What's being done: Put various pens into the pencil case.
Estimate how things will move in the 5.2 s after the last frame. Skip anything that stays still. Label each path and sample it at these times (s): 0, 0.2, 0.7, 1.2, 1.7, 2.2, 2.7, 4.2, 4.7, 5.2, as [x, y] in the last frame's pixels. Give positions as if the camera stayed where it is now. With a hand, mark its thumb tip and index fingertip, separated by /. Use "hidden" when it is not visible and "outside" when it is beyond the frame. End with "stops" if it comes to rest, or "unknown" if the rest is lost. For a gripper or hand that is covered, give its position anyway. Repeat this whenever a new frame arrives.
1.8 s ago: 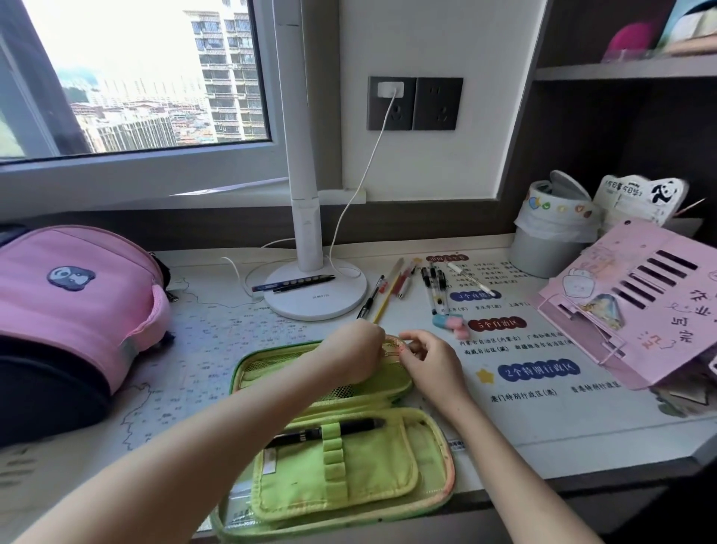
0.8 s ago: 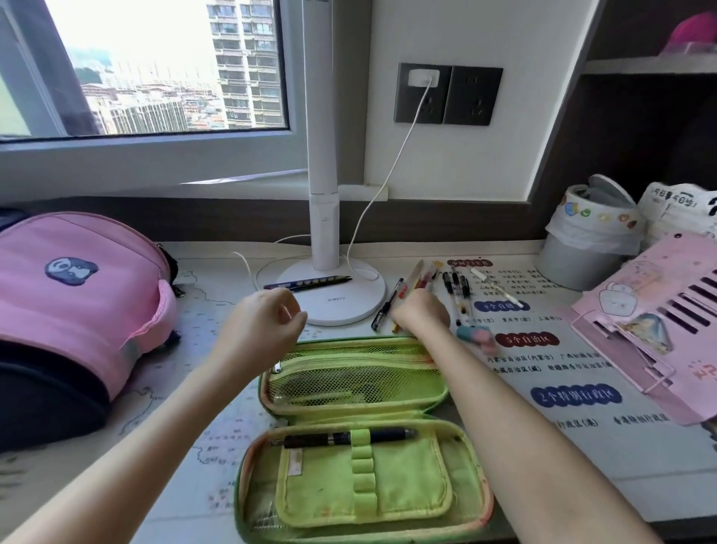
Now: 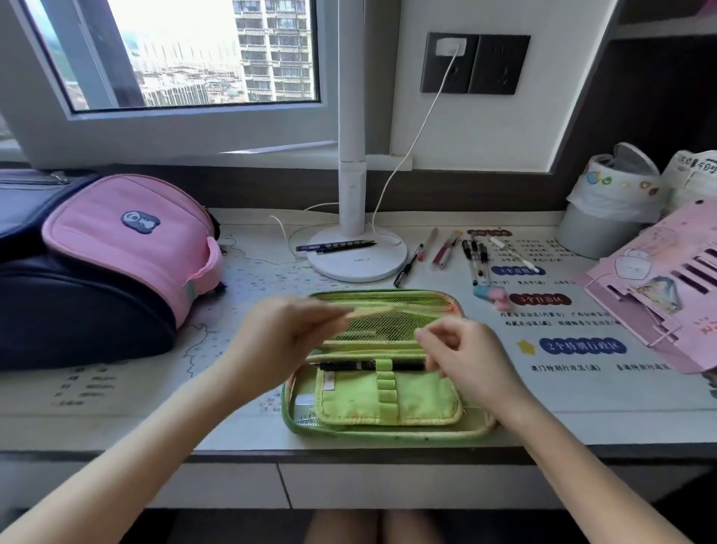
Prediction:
green pencil case: [387, 365] [386, 364] [389, 363] [385, 345] [380, 329] [377, 336] [383, 334] [379, 340] stops
yellow pencil: [367, 313] [345, 363] [392, 378] [399, 350] [369, 341] stops
black gel pen with clear barrel: [408, 266] [408, 266] [408, 266] [408, 266] [411, 256] [415, 246] [434, 224] [355, 361] stops
left hand: [351, 318]/[359, 303] [315, 360]/[306, 362] [364, 380]/[356, 379] [373, 357]/[367, 354] [364, 345]/[355, 340] [358, 351]/[353, 349] [371, 319]/[368, 320] [305, 333]/[298, 340] [330, 327]/[324, 333] [312, 241]/[316, 245]
right hand: [412, 330]/[413, 344] [441, 338]/[439, 358] [441, 344]/[442, 344] [451, 318]/[438, 313] [404, 262]/[414, 262] [405, 267]/[420, 265] [423, 249]/[420, 263] [419, 349]/[418, 352] [419, 334]/[418, 339] [441, 273]/[437, 281]

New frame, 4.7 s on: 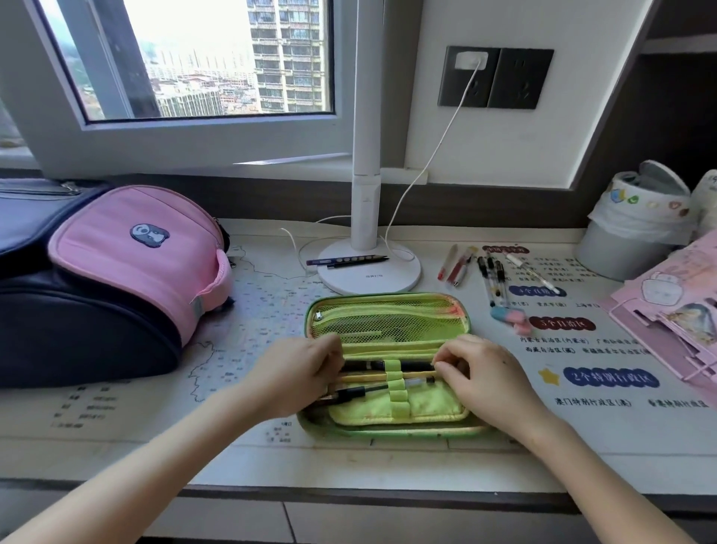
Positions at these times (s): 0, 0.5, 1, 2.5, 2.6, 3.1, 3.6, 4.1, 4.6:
green pencil case: [390, 363] [394, 365] [395, 361] [395, 361] [395, 361] [395, 361] [395, 361] [376, 368] [301, 389]
black gel pen with clear barrel: [370, 389] [354, 409] stops
blue pencil with dots: [341, 259] [354, 259] [356, 262] [358, 419] stops
black mechanical pencil: [358, 262] [358, 262] hidden [367, 259] [367, 257] [335, 367] [395, 406] [373, 436] [373, 436]
short thin green pencil: hidden hidden hidden hidden hidden hidden hidden [461, 315] [414, 328]
left hand: [342, 351]/[335, 356] [323, 255]/[327, 259] [329, 265]/[332, 264] [350, 259]/[349, 257] [348, 259]/[347, 260] [325, 386]/[325, 390] [370, 412]/[365, 404] [348, 290]/[338, 291] [290, 306]/[289, 306]
right hand: [436, 360]/[434, 365] [457, 293]/[453, 302] [467, 300]/[463, 308] [490, 306]/[477, 322] [488, 307]/[475, 322] [488, 307]/[474, 322] [489, 309]/[475, 325] [449, 320]/[445, 310] [419, 321]/[420, 317]

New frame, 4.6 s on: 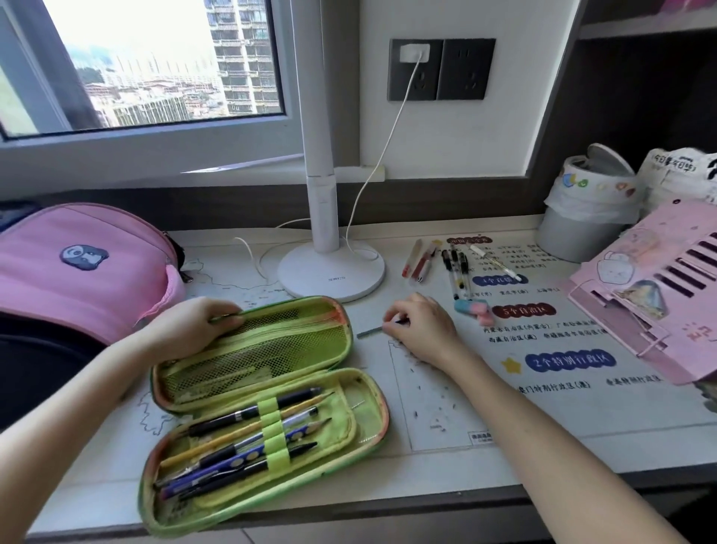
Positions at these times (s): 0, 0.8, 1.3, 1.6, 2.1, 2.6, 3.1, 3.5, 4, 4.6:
green pencil case: [263, 404] [352, 389] [357, 387] [355, 386] [355, 384] [358, 387] [353, 388] [347, 384] [353, 388] [361, 392]
short thin green pencil: [379, 329] [314, 325] [270, 323] [266, 316] [260, 327] [417, 286] [356, 320] [356, 319] hidden hidden
left hand: [245, 318]/[247, 318] [293, 278]/[309, 296] [263, 305]/[277, 301] [254, 297]/[274, 302] [255, 292]/[278, 303] [280, 334]/[286, 309] [321, 330]/[316, 330] [317, 322]/[312, 325] [348, 315]/[346, 311] [423, 314]/[419, 309]
right hand: [382, 321]/[384, 317] [290, 338]/[300, 324] [276, 336]/[281, 327] [273, 324]/[277, 321] [274, 325]/[271, 312] [419, 307]/[414, 305] [360, 313]/[352, 320] [343, 302]/[322, 291] [416, 305]/[420, 288] [424, 307]/[419, 305]

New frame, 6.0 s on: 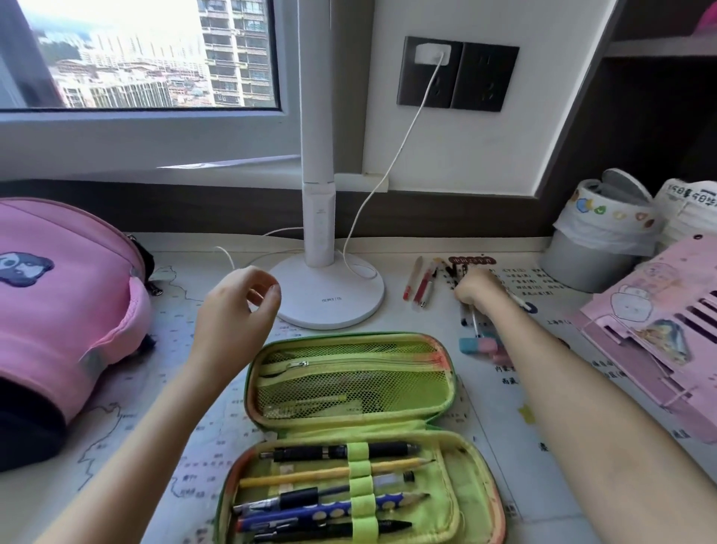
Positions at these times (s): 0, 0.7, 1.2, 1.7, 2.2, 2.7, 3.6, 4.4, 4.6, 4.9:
bunch of black gel pens: [466, 292] [343, 459] outside outside outside outside outside stops
bunch of red and white pens: [427, 283] [427, 283] [427, 283] [427, 283] [427, 283] [427, 283] [429, 285] [441, 295] [347, 438] [347, 457]
left hand: [275, 285]/[277, 290] [278, 429]/[302, 387] outside/[303, 523] outside/[291, 502] outside/[362, 476] outside/[357, 464] [369, 341]/[368, 316] [296, 324]/[309, 319] [256, 363]/[285, 359] [272, 437]/[307, 426]
right hand: [466, 294]/[467, 298] [385, 457]/[407, 468] outside/[353, 519] [309, 526]/[315, 513] outside [458, 516]/[450, 513] [434, 287]/[437, 297] [433, 308]/[435, 314] [378, 467]/[383, 462] [344, 464]/[334, 443]

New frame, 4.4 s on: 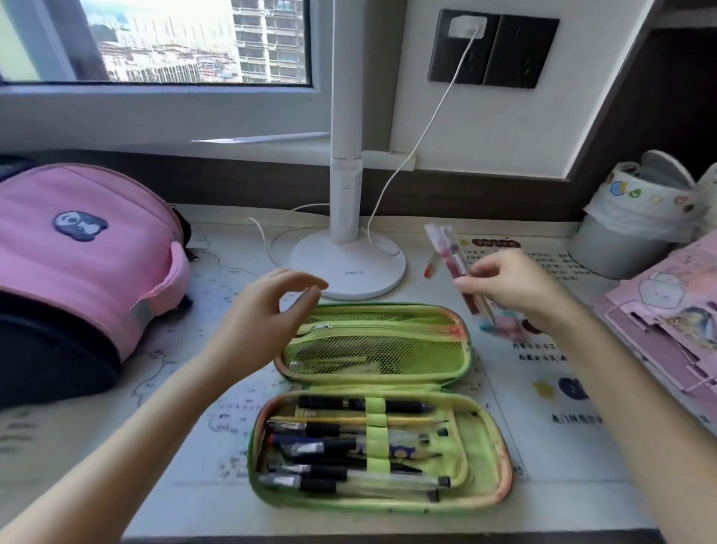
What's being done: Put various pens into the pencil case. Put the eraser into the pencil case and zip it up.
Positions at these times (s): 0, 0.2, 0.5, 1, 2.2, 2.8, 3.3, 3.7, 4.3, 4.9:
green pencil case: [379, 402] [379, 402] [379, 402] [379, 402] [379, 402] [379, 402] [379, 402] [379, 402] [381, 389] [395, 435]
bunch of red and white pens: [462, 273] [364, 402] [363, 421] [320, 443] [353, 437] stops
frosted pen with red tip: [431, 262] [431, 262] [431, 262] [431, 262] [502, 265] [366, 407] [346, 425] [359, 434] stops
white pen: [527, 276] [527, 276] [527, 276] [527, 276] [516, 262] [359, 380] [342, 410] [359, 405] stops
left hand: [321, 288]/[334, 284] [285, 318]/[311, 319] [299, 382]/[328, 380] [294, 371]/[323, 371] [363, 299]/[371, 302] [285, 300]/[308, 305] [284, 382]/[327, 393] [323, 376]/[346, 399] [273, 286]/[273, 267] [331, 530]/[355, 429]
right hand: [453, 283]/[455, 288] [393, 419]/[398, 416] [361, 414]/[353, 396] [334, 473]/[337, 457] [531, 279]/[533, 267] [414, 398]/[419, 397] [387, 442]/[402, 442] [402, 402]/[384, 398] [451, 307]/[442, 296] [519, 500]/[481, 466]

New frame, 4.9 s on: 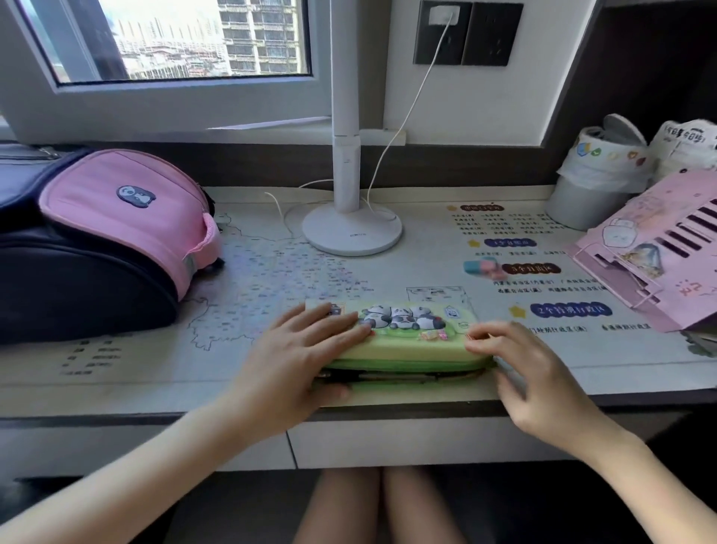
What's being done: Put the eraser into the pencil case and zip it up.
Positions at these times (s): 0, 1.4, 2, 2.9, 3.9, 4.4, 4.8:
green pencil case: [398, 339] [386, 303] [396, 305] [388, 296] [386, 299] stops
blue and pink eraser: [482, 267] [482, 267] [482, 267] [451, 285] hidden hidden hidden
left hand: [354, 391]/[367, 326] [312, 282]/[323, 290] [359, 328]/[380, 276] [372, 271]/[377, 254] [332, 255]/[351, 256] [317, 279]/[329, 285] [280, 302]/[291, 305]
right hand: [492, 374]/[462, 346] [376, 342]/[375, 277] [494, 236]/[498, 213] [454, 287]/[461, 293] [364, 330]/[371, 272] [370, 338]/[378, 280] [370, 337]/[378, 282]

